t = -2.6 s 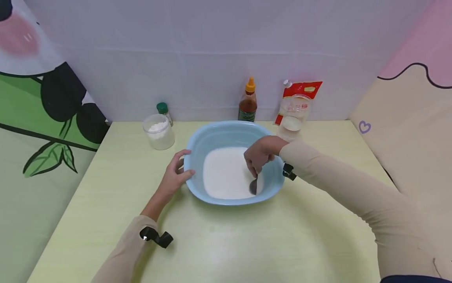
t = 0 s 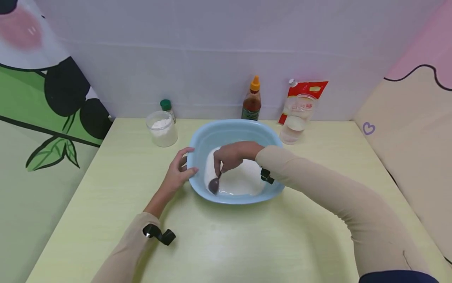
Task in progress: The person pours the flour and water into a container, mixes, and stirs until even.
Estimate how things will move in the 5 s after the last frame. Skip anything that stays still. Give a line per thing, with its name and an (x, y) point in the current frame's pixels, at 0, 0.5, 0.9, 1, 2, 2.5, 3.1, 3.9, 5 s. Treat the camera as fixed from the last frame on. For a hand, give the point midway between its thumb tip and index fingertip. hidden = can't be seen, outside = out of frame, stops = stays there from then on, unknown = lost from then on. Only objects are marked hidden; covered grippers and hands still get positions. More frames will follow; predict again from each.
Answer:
dark brown measuring spoon: (217, 180) (219, 148) (256, 155) (255, 154) (243, 147) (260, 179) (223, 182) (262, 174) (260, 153)
right hand: (216, 174) (216, 148) (244, 150) unknown

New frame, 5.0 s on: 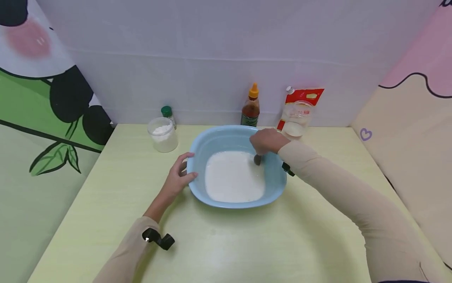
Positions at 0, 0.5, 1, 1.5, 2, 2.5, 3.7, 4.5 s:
dark brown measuring spoon: (258, 157) (234, 187) (221, 156) (262, 161) (222, 170) (254, 151) (239, 150) (225, 176)
right hand: (250, 155) (231, 181) (221, 157) (255, 158) (220, 167) (250, 150) (237, 149) (224, 171)

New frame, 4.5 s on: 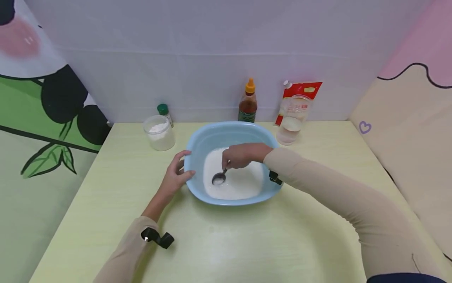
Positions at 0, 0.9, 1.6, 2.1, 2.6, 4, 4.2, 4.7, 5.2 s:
dark brown measuring spoon: (223, 174) (260, 176) (211, 163) (226, 145) (260, 165) hidden (232, 185) (225, 152) (259, 175)
right hand: (221, 168) (253, 172) (208, 158) (223, 145) (254, 164) unknown

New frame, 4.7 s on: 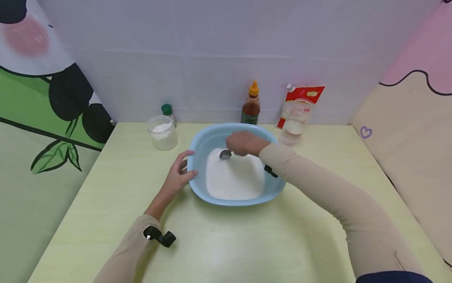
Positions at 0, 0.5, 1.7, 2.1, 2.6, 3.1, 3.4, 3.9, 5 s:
dark brown measuring spoon: (228, 153) (262, 176) hidden (220, 183) (228, 147) (237, 177) (222, 163) (254, 162) (260, 155)
right hand: (227, 153) (255, 173) unknown

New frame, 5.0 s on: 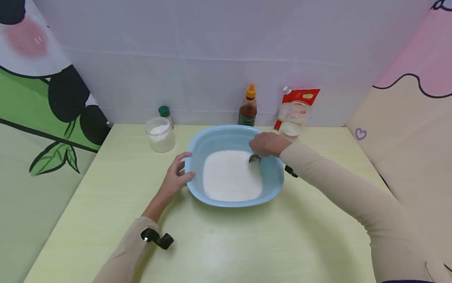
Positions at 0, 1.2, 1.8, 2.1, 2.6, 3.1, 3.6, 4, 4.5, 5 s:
dark brown measuring spoon: (256, 156) (240, 148) (211, 168) (216, 186) (216, 163) (245, 152) (258, 180) (217, 180) (237, 150) (259, 177)
right hand: (249, 155) (237, 150) (210, 168) (214, 181) (217, 161) (239, 153) (251, 174) (215, 175) (235, 151) (254, 170)

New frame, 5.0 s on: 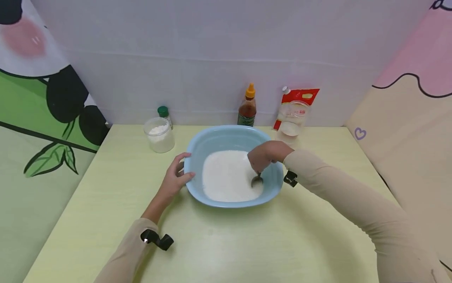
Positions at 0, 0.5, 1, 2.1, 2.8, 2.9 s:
dark brown measuring spoon: (258, 177) (211, 169) (245, 150) (240, 155) (238, 164) hidden
right hand: (253, 170) (208, 167) (240, 151) (238, 159) (234, 164) unknown

